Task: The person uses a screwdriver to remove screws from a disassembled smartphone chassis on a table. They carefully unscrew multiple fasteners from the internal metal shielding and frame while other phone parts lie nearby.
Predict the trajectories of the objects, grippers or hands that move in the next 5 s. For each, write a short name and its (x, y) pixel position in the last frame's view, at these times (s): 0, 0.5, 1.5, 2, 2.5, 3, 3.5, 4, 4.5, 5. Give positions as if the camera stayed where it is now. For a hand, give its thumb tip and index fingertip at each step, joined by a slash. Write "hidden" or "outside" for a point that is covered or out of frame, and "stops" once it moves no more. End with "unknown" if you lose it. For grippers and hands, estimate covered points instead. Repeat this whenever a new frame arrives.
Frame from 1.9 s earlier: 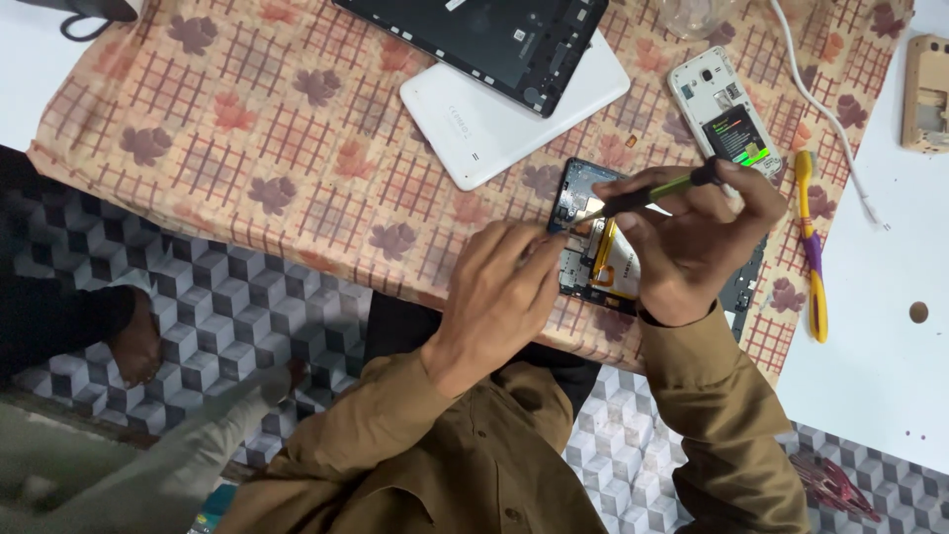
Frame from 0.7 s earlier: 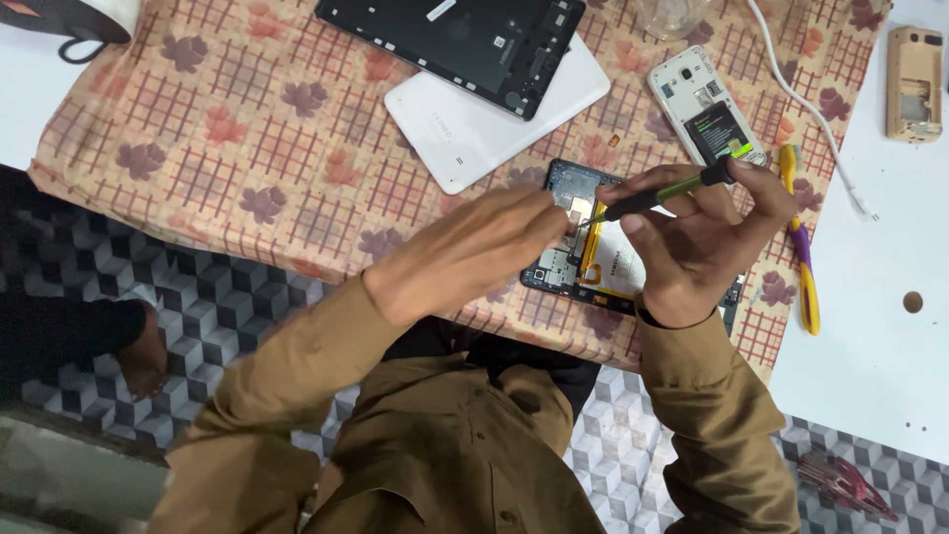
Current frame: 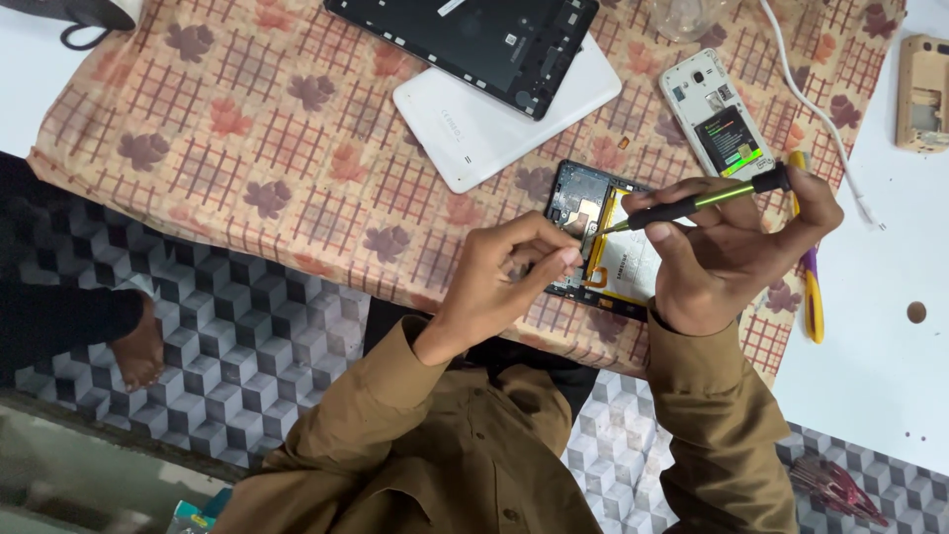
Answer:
green and black screwdriver: (692, 203) (688, 195) (649, 195) (680, 196) (685, 199) (682, 197) (684, 204) (678, 207) (672, 215) (670, 218)
left hand: (571, 260)/(573, 253) (548, 231)/(550, 225) (543, 234)/(541, 228) (569, 254)/(573, 221) (585, 256)/(588, 231) (589, 255)/(582, 241) (579, 251)/(577, 242) (577, 251)/(577, 241) (577, 253)/(575, 243) (580, 268)/(577, 231)
right hand: (648, 215)/(775, 178) (651, 205)/(767, 172) (618, 218)/(700, 175) (645, 209)/(759, 167) (659, 207)/(778, 157) (656, 209)/(779, 155) (641, 218)/(763, 180) (637, 219)/(757, 184) (630, 229)/(741, 197) (628, 234)/(738, 197)

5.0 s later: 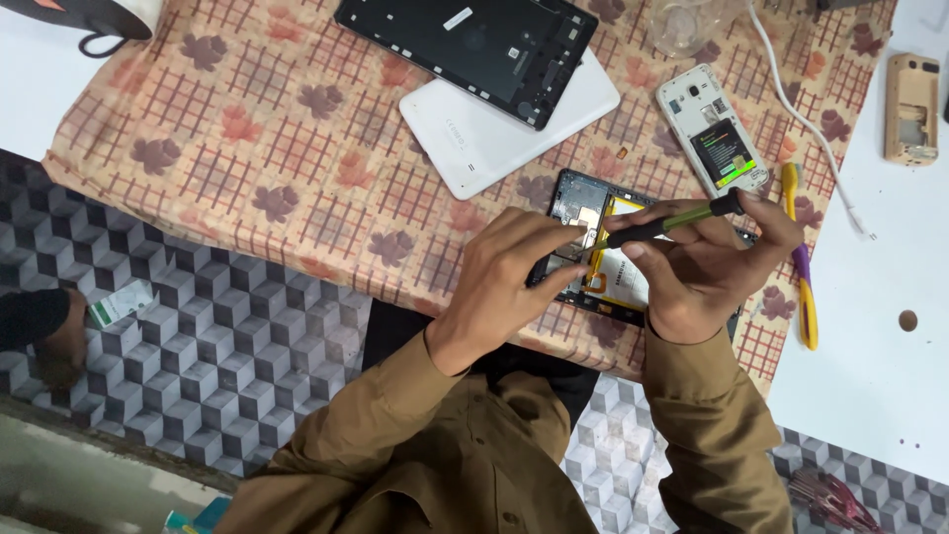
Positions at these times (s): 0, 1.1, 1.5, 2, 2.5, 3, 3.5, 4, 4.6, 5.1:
green and black screwdriver: (666, 224) (654, 229) (630, 224) (617, 223) (590, 232) (592, 227) (601, 231) (616, 231) (606, 219) (585, 226)
left hand: (579, 272)/(575, 236) (590, 351)/(580, 308) (589, 347)/(580, 306) (589, 345)/(579, 306) (590, 345)/(577, 312) (586, 343)/(579, 312) (584, 343)/(578, 312) (585, 343)/(580, 313) (588, 342)/(583, 310) (587, 338)/(577, 320)
right hand: (625, 239)/(731, 204) (627, 244)/(716, 211) (604, 241)/(680, 207) (597, 235)/(665, 199) (564, 252)/(627, 216) (572, 254)/(625, 218) (562, 241)/(638, 203) (578, 242)/(647, 215) (588, 238)/(655, 202) (574, 241)/(600, 213)

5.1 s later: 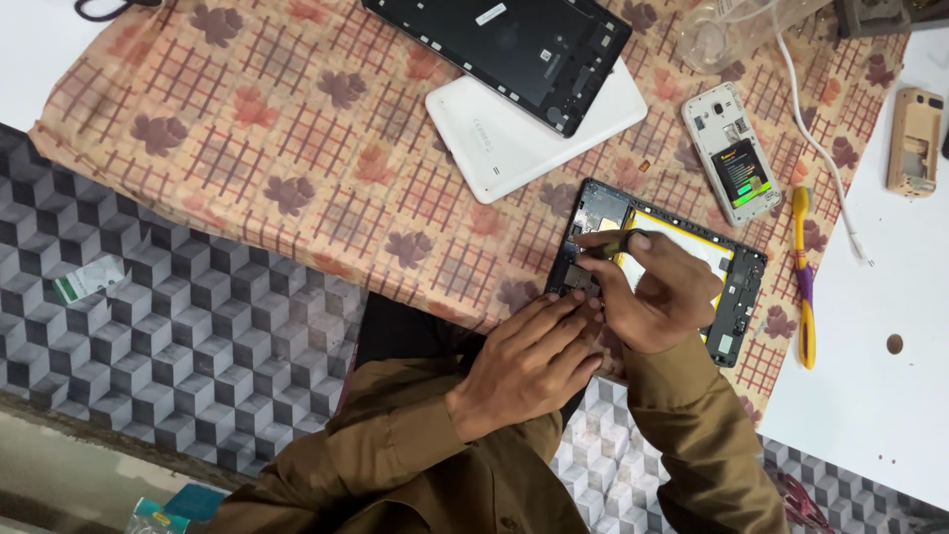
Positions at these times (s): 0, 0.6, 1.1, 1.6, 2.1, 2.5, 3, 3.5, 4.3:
green and black screwdriver: (614, 246) (624, 245) (624, 243) (615, 247) (617, 238) (622, 240) (640, 245) (648, 239) (668, 243)
left hand: (597, 356)/(588, 337) (597, 359)/(590, 330) (598, 359)/(594, 328) (597, 359)/(591, 330) (595, 359)/(591, 328) (594, 355)/(589, 333) (594, 358)/(592, 329) (593, 355)/(593, 325) (411, 161)/(410, 130)
right hand: (594, 259)/(638, 237) (586, 253)/(669, 221) (579, 257)/(668, 231) (591, 267)/(659, 236) (598, 256)/(656, 215) (595, 255)/(665, 230) (595, 244)/(693, 222) (610, 247)/(704, 225) (632, 255)/(724, 223)

